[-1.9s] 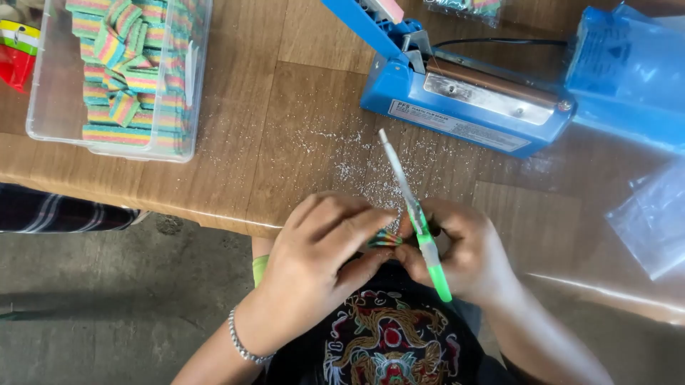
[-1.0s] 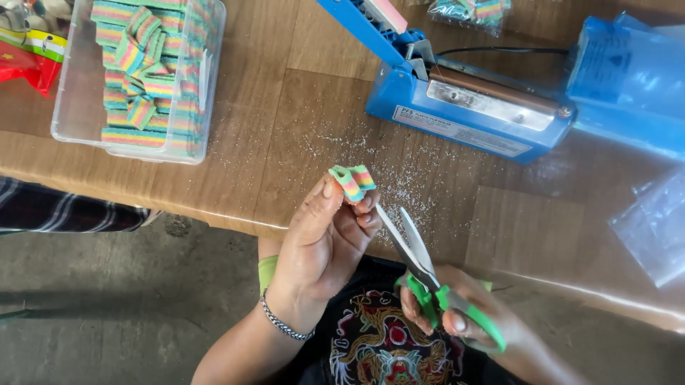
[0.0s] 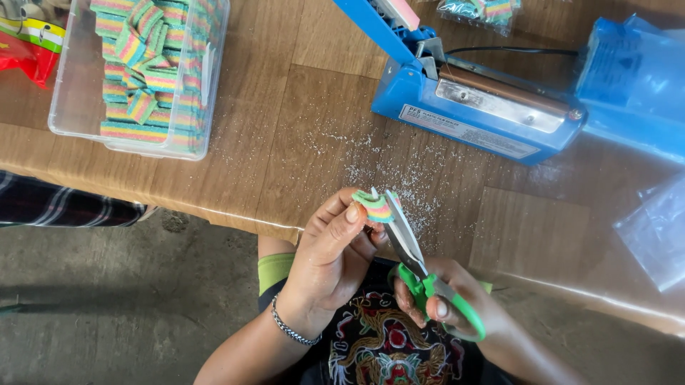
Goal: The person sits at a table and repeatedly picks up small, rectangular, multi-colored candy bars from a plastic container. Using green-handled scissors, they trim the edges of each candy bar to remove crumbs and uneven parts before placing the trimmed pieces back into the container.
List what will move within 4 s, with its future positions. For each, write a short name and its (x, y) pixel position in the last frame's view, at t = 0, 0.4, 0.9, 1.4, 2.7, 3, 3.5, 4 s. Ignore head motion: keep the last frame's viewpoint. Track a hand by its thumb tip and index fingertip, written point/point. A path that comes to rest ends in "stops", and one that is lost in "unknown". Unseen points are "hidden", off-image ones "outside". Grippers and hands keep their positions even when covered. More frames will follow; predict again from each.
green-handled scissors: (421, 274) (424, 269) (457, 269) (517, 206) (528, 193) stops
rainbow candy strip: (374, 206) (377, 203) (350, 201) (300, 207) hidden hidden hidden hidden
left hand: (359, 211)/(366, 206) (361, 210)/(365, 205) (341, 214)/(333, 209) (291, 220)/(275, 211) (72, 48)/(67, 75) (82, 98)/(93, 101) (101, 129)/(87, 8) (88, 118)/(80, 111)
right hand: (435, 307)/(404, 307) (446, 301)/(411, 310) (445, 309)/(445, 290) (518, 229)/(541, 204) (527, 226)/(559, 200) (529, 226)/(561, 196) (525, 230)/(560, 198) (523, 230)/(555, 199)

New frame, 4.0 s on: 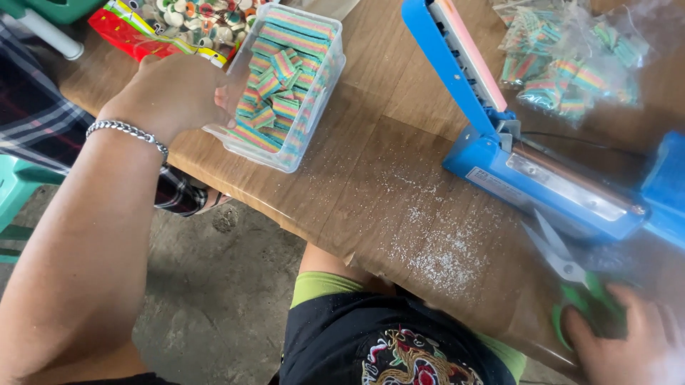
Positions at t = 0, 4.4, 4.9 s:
green-handled scissors: (574, 274) (557, 263) (561, 266)
right hand: (566, 311)/(606, 288) (554, 299)/(586, 276) (559, 297)/(592, 277)

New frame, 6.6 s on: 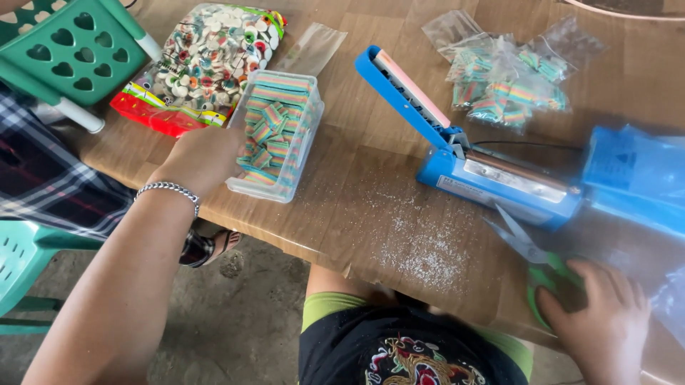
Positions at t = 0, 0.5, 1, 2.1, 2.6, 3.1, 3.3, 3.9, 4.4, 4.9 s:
green-handled scissors: (538, 258) (540, 257) (524, 254) stops
rainbow candy strip: (257, 171) (251, 170) (317, 167) (456, 253) (460, 255) (448, 273) (451, 274) (453, 285) (451, 288) (452, 294)
left hand: (237, 175)/(234, 156) (222, 165)/(218, 160) (304, 164)/(294, 171) (461, 270)/(452, 260) (454, 268)/(460, 233) (447, 280)/(454, 259) (448, 284)/(448, 259) (449, 284)/(445, 266) (449, 290)/(445, 275) (450, 301)/(446, 284)
right hand: (543, 292)/(570, 267) (545, 289)/(575, 269) (529, 288)/(554, 259) (465, 273)/(457, 265) (462, 284)/(462, 265) (457, 286)/(461, 269) (455, 290)/(475, 250) (454, 298)/(463, 268) (449, 309)/(460, 270) (452, 313)/(462, 279)

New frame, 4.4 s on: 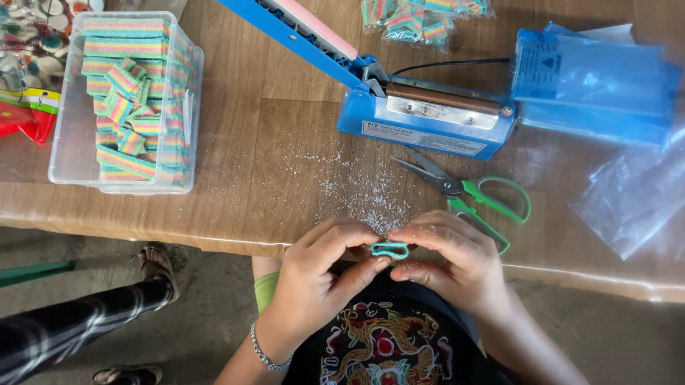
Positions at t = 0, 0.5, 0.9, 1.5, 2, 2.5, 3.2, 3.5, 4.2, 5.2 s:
green-handled scissors: (456, 188) (456, 188) (456, 188) (456, 188) (456, 188) (456, 188) (456, 188) (459, 193) (424, 238) (406, 243)
rainbow candy strip: (390, 250) (392, 256) (393, 257) (397, 258) (394, 260) (391, 259) (348, 229) (342, 221) (327, 158) (345, 185)
left hand: (385, 261)/(378, 246) (389, 270)/(382, 252) (390, 265)/(384, 251) (391, 267)/(384, 248) (387, 265)/(385, 253) (391, 272)/(390, 244) (338, 234)/(349, 221) (332, 227)/(341, 214) (321, 166)/(326, 165) (335, 194)/(341, 179)
right hand: (390, 277)/(393, 233) (394, 279)/(397, 242) (399, 273)/(399, 242) (406, 269)/(407, 250) (402, 270)/(405, 254) (399, 266)/(401, 252) (468, 239)/(483, 200) (474, 224)/(484, 211) (473, 260)/(427, 279) (446, 264)/(421, 291)

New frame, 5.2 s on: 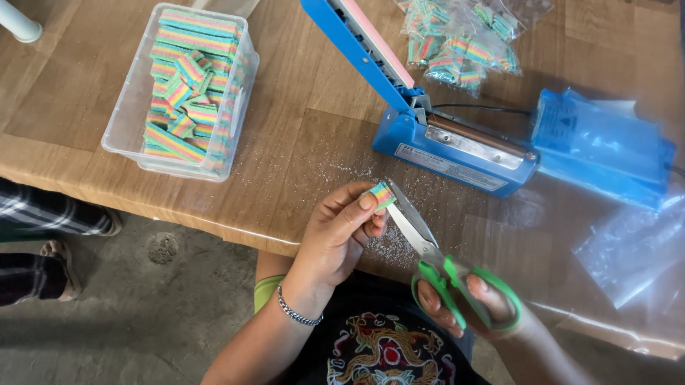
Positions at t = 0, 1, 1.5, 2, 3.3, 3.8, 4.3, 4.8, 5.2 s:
green-handled scissors: (435, 257) (434, 268) (460, 196) (463, 225) (477, 293) (491, 326) (484, 326) (474, 311) (474, 307)
rainbow candy strip: (381, 196) (380, 208) (415, 236) (425, 241) (374, 243) (383, 264) (382, 272) (380, 279) (380, 278)
left hand: (371, 202)/(377, 190) (376, 211)/(383, 204) (409, 261)/(409, 247) (420, 263)/(419, 248) (374, 253)/(373, 240) (377, 274)/(382, 259) (375, 280)/(384, 267) (375, 281)/(380, 275) (375, 283)/(380, 275)
right hand: (470, 282)/(436, 307) (449, 296)/(436, 310) (439, 233)/(433, 204) (437, 241)/(442, 227) (507, 324)/(456, 308) (530, 357)/(486, 350) (520, 356)/(483, 350) (496, 345)/(482, 336) (480, 335)/(484, 337)

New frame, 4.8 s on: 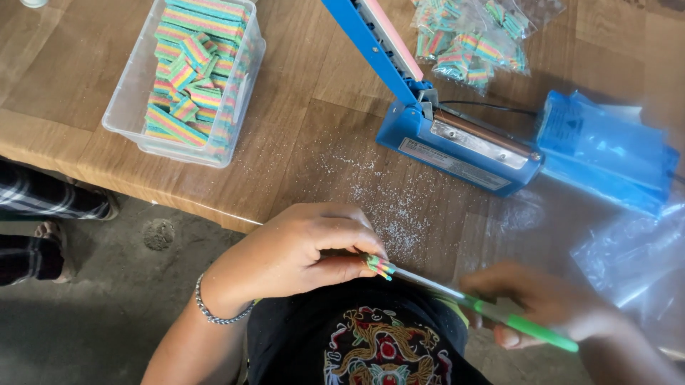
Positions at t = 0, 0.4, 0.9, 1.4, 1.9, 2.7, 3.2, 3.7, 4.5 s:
green-handled scissors: (473, 303) (472, 300) (472, 311) (457, 299) (522, 235) (532, 230) (510, 239) (501, 231) (513, 228)
rainbow candy strip: (380, 266) (380, 266) (385, 273) (384, 263) (174, 68) (169, 64) hidden hidden hidden
rainbow candy strip: (177, 126) (177, 126) (177, 126) (177, 126) (177, 126) (177, 126) (177, 126) (158, 110) (407, 233)
left hand: (374, 268)/(380, 263) (374, 270)/(380, 263) (382, 279)/(385, 274) (379, 272)/(375, 262) (180, 79)/(181, 77) (180, 72)/(163, 63) (154, 128)/(156, 117) (166, 114)/(169, 94) (406, 258)/(401, 245)
right hand: (493, 338)/(478, 331) (476, 329)/(480, 332) (474, 340)/(474, 341) (459, 324)/(470, 332) (512, 265)/(528, 251) (514, 253)/(534, 245) (510, 269)/(517, 251) (502, 258)/(517, 240) (412, 243)/(398, 241)

